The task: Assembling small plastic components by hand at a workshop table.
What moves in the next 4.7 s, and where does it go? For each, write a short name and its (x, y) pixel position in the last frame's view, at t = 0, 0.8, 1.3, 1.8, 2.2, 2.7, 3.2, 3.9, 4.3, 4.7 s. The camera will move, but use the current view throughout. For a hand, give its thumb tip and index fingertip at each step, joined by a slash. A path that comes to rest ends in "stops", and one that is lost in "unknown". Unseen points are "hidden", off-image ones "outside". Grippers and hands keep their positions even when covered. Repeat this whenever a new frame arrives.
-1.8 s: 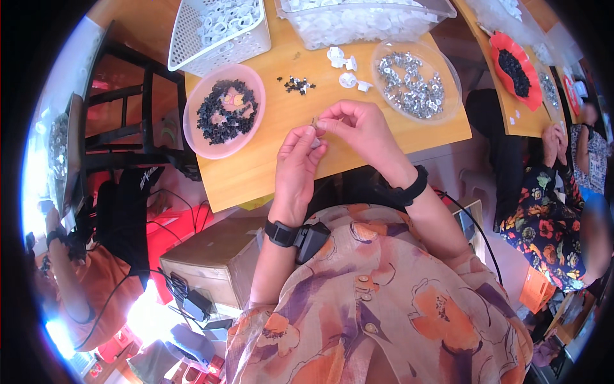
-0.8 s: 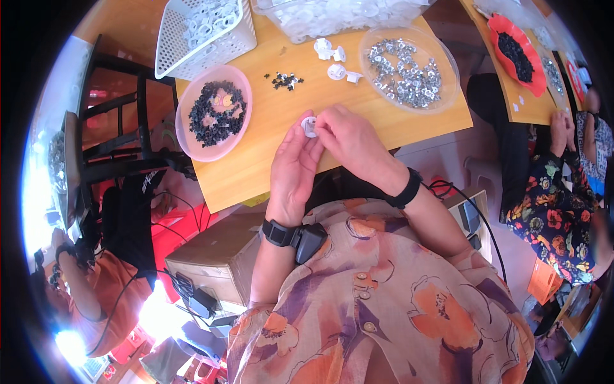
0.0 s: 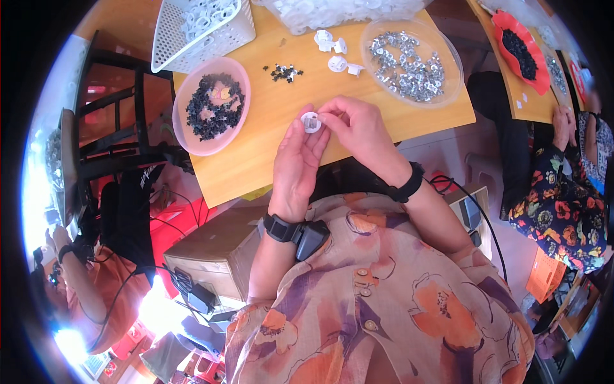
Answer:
white round plastic cap: (311, 122) (304, 120) (301, 122) (299, 121) (304, 120) (301, 116) (287, 130) (290, 128) (283, 123) (286, 124)
left hand: (295, 120)/(312, 109) (298, 124)/(303, 105) (297, 119)/(302, 105) (290, 121)/(300, 106) (297, 119)/(304, 105) (299, 120)/(306, 104) (280, 126)/(291, 112) (278, 123)/(292, 111) (296, 113)/(298, 108) (299, 115)/(301, 113)
right hand: (321, 119)/(324, 116) (309, 119)/(313, 118) (308, 123)/(312, 119) (308, 123)/(310, 120) (312, 119)/(312, 119) (310, 115)/(310, 115) (297, 116)/(299, 114) (311, 78)/(315, 75) (310, 96)/(313, 99) (306, 105)/(311, 109)

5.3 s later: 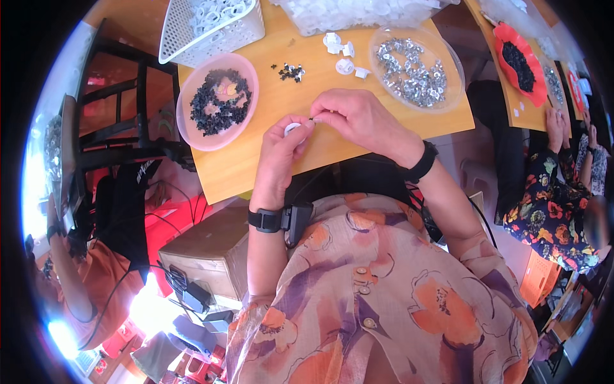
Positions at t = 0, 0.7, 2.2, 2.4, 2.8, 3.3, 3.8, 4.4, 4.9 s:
white round plastic cap: (293, 130) (294, 134) (307, 119) (305, 120) (304, 120) (302, 119) (301, 117) hidden hidden
left hand: (308, 123)/(308, 124) (311, 131)/(312, 133) (298, 119)/(309, 107) (296, 120)/(305, 108) (298, 124)/(304, 111) (294, 125)/(302, 113) (297, 122)/(303, 111) (200, 23)/(229, 15) (335, 71)/(330, 61)
right hand: (321, 118)/(319, 114) (322, 132)/(322, 126) (316, 126)/(320, 117) (315, 125)/(319, 118) (311, 124)/(312, 122) (308, 127)/(311, 126) (308, 123)/(312, 120) (336, 127)/(334, 125) (334, 132)/(332, 129)

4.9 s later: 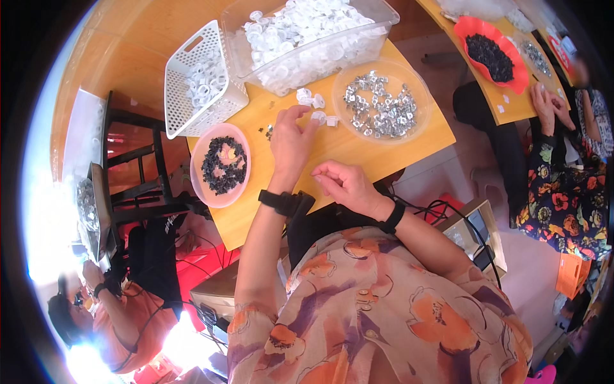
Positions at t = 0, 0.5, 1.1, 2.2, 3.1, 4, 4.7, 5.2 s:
white round plastic cap: (318, 118) (293, 145) (282, 169) (283, 180) (289, 177) (299, 171) (297, 176) (294, 171)
small silver metal contact: (272, 105) (272, 105) (274, 109) (312, 152) (293, 158) (298, 159) (297, 178) (296, 170)
left hand: (312, 123)/(306, 114) (291, 148)/(286, 137) (273, 176)/(278, 159) (271, 172)/(283, 163) (291, 166)/(294, 165) (297, 174)/(304, 157) (300, 183)/(303, 167) (290, 175)/(294, 159)
right hand: (318, 180)/(317, 177) (317, 169)/(316, 166) (293, 114)/(278, 104) (318, 150)/(319, 147) (302, 160)/(304, 158) (308, 164)/(313, 162) (311, 181)/(305, 177) (309, 170)/(307, 164)

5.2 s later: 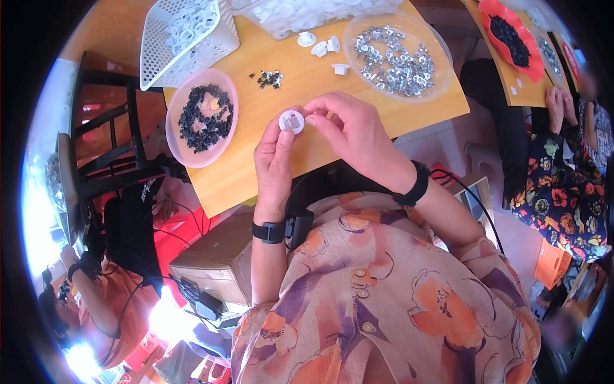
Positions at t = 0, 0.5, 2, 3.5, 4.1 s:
white round plastic cap: (292, 122) (282, 122) (289, 125) (264, 146) (257, 149)
left hand: (286, 127)/(291, 109) (280, 124)/(282, 98) (283, 126)/(288, 108) (272, 132)/(269, 127) (265, 126)/(261, 122)
right hand: (313, 121)/(310, 115) (291, 121)/(294, 120) (296, 128)/(300, 121) (323, 114)/(319, 105) (323, 126)/(317, 120)

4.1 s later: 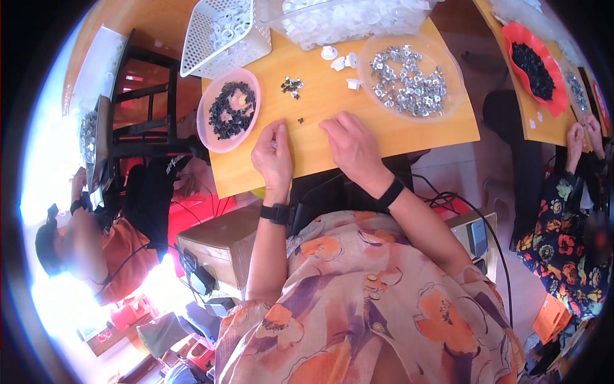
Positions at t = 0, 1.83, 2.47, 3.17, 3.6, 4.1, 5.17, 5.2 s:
white round plastic cap: (273, 145) (272, 138) (273, 141) (289, 136) (301, 133) (301, 126) (294, 124) (294, 125)
small black plastic piece: (300, 120) hidden hidden hidden (311, 124) (314, 117) hidden hidden
left hand: (284, 126)/(281, 122) (284, 128)/(288, 128) (283, 134)/(288, 136) (289, 129)/(296, 131) (290, 124)/(306, 116) (289, 129)/(302, 114) (289, 131)/(297, 116) (289, 132)/(296, 116)
right hand: (333, 134)/(328, 127) (302, 139)/(306, 138) (298, 138)/(304, 137) (311, 138)/(316, 136) (311, 125)/(313, 124) (312, 117)/(314, 116) (299, 126)/(306, 123) (298, 127)/(305, 124)

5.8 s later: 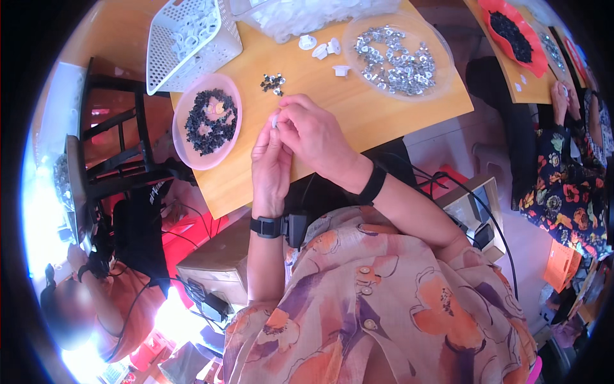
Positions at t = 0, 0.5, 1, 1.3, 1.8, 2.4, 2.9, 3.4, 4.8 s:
white round plastic cap: (275, 121) (284, 125) (286, 126) (286, 128) (249, 101) hidden hidden hidden hidden
white round plastic cap: (341, 70) (341, 70) (341, 70) (341, 70) (341, 70) (343, 71) (277, 122) (267, 127) (290, 158)
small silver metal contact: hidden hidden hidden hidden hidden hidden (278, 92) (274, 91) (288, 128)
left hand: (273, 131)/(278, 113) (279, 133)/(286, 117) (281, 133)/(289, 116) (273, 132)/(281, 111) (222, 106)/(235, 90) (340, 81)/(334, 66) (276, 124)/(279, 119) (261, 129)/(265, 116) (287, 134)/(297, 133)
right hand: (282, 124)/(287, 117) (291, 131)/(296, 127) (292, 129)/(296, 122) (322, 109)/(326, 105) (327, 118)/(330, 115) (323, 138)/(326, 134) (320, 118)/(316, 109) (305, 109)/(284, 95) (300, 130)/(296, 122)

